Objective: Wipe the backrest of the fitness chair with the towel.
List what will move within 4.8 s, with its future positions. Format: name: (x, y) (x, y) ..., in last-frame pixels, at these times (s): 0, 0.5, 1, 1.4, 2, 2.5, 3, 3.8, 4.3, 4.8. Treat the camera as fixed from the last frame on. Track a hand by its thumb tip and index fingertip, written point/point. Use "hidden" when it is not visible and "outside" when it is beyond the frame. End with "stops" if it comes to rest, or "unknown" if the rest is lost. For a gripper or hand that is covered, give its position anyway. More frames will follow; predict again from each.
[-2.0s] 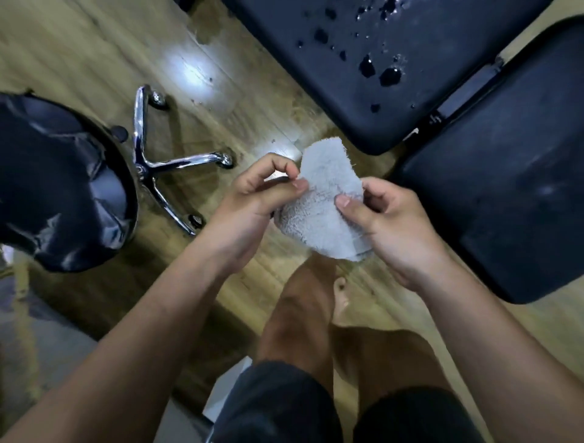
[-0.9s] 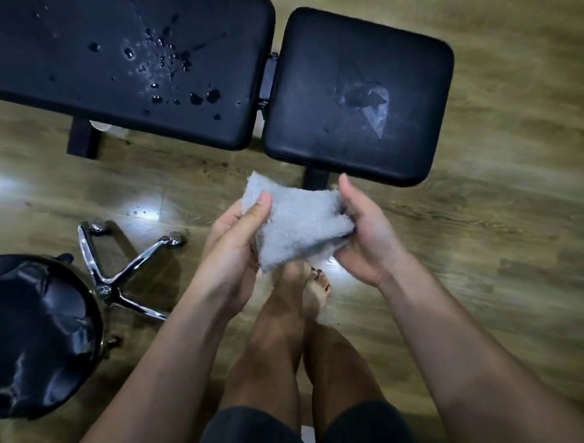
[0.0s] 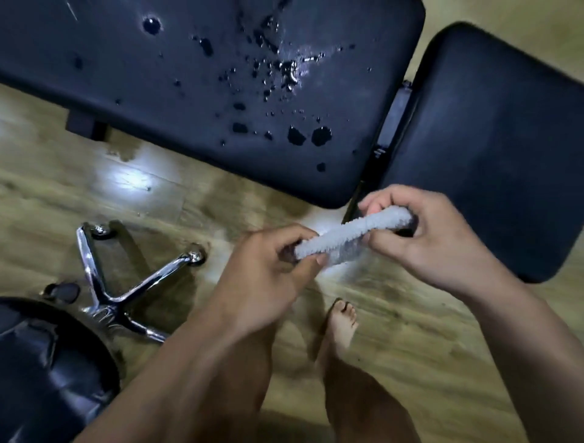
small light grey towel: (351, 234) (363, 120) (398, 36) (375, 73) (325, 136) (297, 157) outside (284, 131) outside (374, 49)
left hand: (319, 254)/(323, 253) (323, 201)/(314, 176) (303, 215)/(302, 176) (278, 215)/(291, 167) (258, 203)/(247, 155) (264, 154)/(165, 114) (263, 156)/(166, 111) (246, 167)/(163, 114) (249, 162)/(163, 118) (248, 161)/(164, 118)
right hand: (357, 238)/(365, 226) (362, 130)/(365, 101) (378, 81)/(375, 58) (362, 103)/(351, 92) (321, 156)/(307, 137) (299, 178)/(287, 151) (347, 15)/outside (300, 152)/(285, 121) (370, 2)/outside (383, 70)/(368, 40)

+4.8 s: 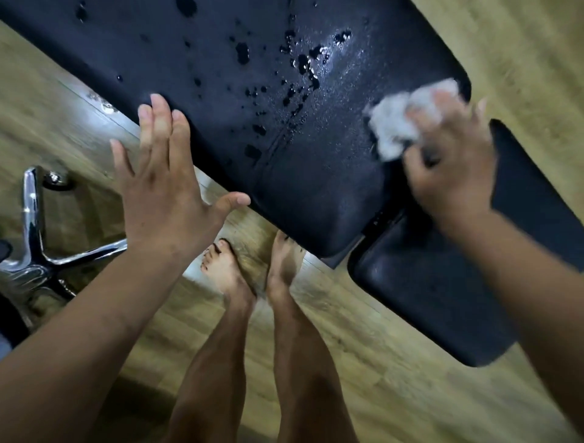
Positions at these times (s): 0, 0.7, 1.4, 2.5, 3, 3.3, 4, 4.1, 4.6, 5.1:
small light grey towel: (411, 117) (395, 116) (417, 73) (245, 180) (295, 117) (253, 163) (287, 126) (356, 35) (219, 182) (248, 141)
left hand: (250, 190)/(169, 112) (246, 191)/(166, 109) (243, 187)/(166, 105) (213, 199)/(168, 112) (236, 193)/(170, 112) (220, 198)/(170, 116) (223, 209)/(173, 117) (229, 204)/(173, 116) (212, 210)/(171, 118) (220, 202)/(175, 116)
right hand: (412, 140)/(407, 105) (410, 121)/(397, 95) (430, 88)/(421, 60) (253, 204)/(242, 177) (307, 143)/(295, 116) (282, 153)/(263, 143) (306, 122)/(287, 113) (380, 34)/(367, 19) (225, 182)/(212, 170) (258, 156)/(244, 141)

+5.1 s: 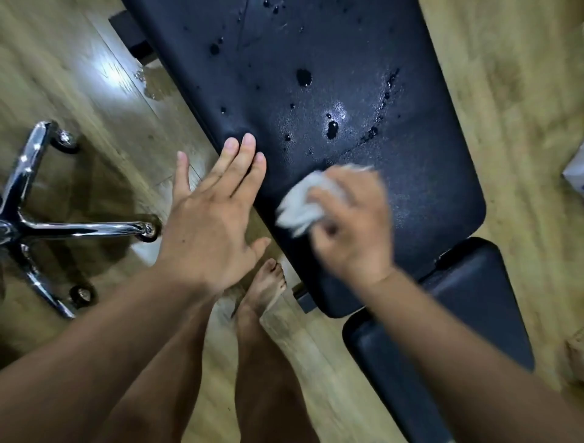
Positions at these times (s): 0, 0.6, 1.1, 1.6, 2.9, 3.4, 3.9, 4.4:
small light grey towel: (310, 199) (356, 158) (427, 117) (364, 134) (383, 86) (222, 167) (325, 103) (406, 27)
left hand: (261, 240)/(254, 155) (300, 282)/(300, 246) (307, 266)/(318, 224) (311, 281)/(319, 233) (318, 264)/(312, 219) (321, 267)/(317, 226) (315, 259)/(314, 221) (304, 235)/(313, 198)
right hand: (315, 215)/(306, 197) (349, 183)/(346, 162) (442, 128)/(441, 117) (394, 126)/(387, 110) (387, 95)/(371, 82) (250, 173)/(239, 154) (342, 106)/(330, 92) (413, 30)/(408, 19)

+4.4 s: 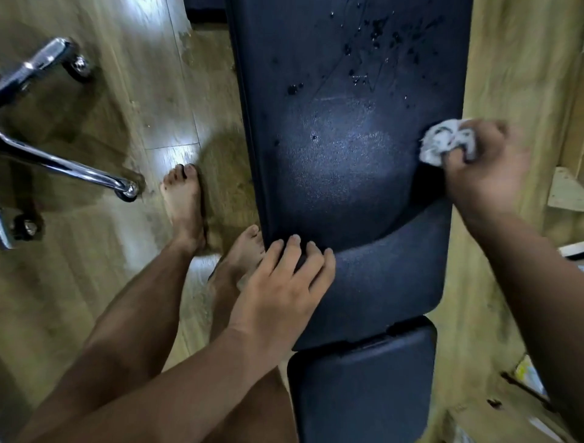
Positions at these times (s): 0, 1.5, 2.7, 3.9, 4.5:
small light grey towel: (446, 142) (357, 120) (443, 92) (399, 90) (250, 74)
left hand: (300, 277)/(318, 246) (290, 248)/(298, 213) (294, 215)/(306, 159) (346, 246)/(374, 202) (350, 246)/(369, 203)
right hand: (451, 149)/(450, 134) (372, 128)/(365, 113) (458, 95)/(446, 89) (415, 96)/(413, 76) (270, 88)/(270, 84)

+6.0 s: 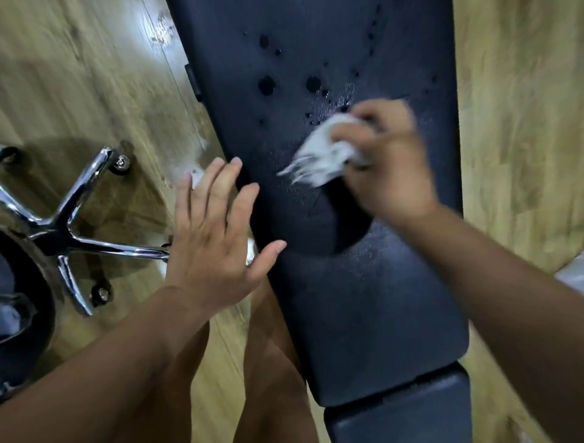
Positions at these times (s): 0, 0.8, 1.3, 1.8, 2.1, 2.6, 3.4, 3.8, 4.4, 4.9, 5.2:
small light grey towel: (324, 151) (421, 96) (271, 129) (227, 128) (385, 80) (226, 121) (342, 58) (203, 75) (272, 45) outside (165, 44)
left hand: (280, 233)/(247, 184) (288, 241)/(257, 172) (243, 236)/(227, 159) (245, 234)/(222, 165) (260, 214)/(249, 138) (229, 231)/(216, 173) (236, 208)/(250, 142) (266, 208)/(266, 166) (293, 210)/(278, 149) (305, 219)/(300, 144) (290, 201)/(292, 155)
right hand: (372, 148)/(356, 128) (438, 103)/(428, 86) (291, 133)/(280, 118) (236, 139)/(232, 126) (392, 84)/(392, 70) (260, 118)/(255, 104) (377, 50)/(367, 36) (220, 82)/(209, 64) (273, 67)/(263, 36) outside (196, 73)/(178, 38)

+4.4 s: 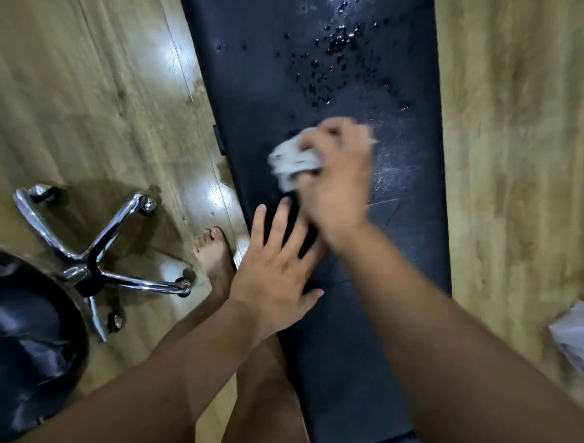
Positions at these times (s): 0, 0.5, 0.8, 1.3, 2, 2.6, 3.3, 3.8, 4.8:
small light grey towel: (297, 159) (422, 119) (213, 156) (312, 114) (250, 113) (298, 79) (234, 64) outside outside
left hand: (304, 281)/(295, 230) (314, 289)/(314, 226) (302, 277)/(306, 235) (273, 243)/(287, 198) (274, 242)/(278, 212) (268, 217)/(274, 172) (270, 213)/(278, 172) (266, 208)/(280, 126) (278, 183)/(282, 107)
right hand: (296, 174)/(291, 152) (439, 129)/(426, 108) (235, 175)/(224, 152) (322, 125)/(318, 106) (256, 130)/(248, 105) (295, 90)/(287, 73) (247, 80)/(240, 57) (429, 1)/outside outside

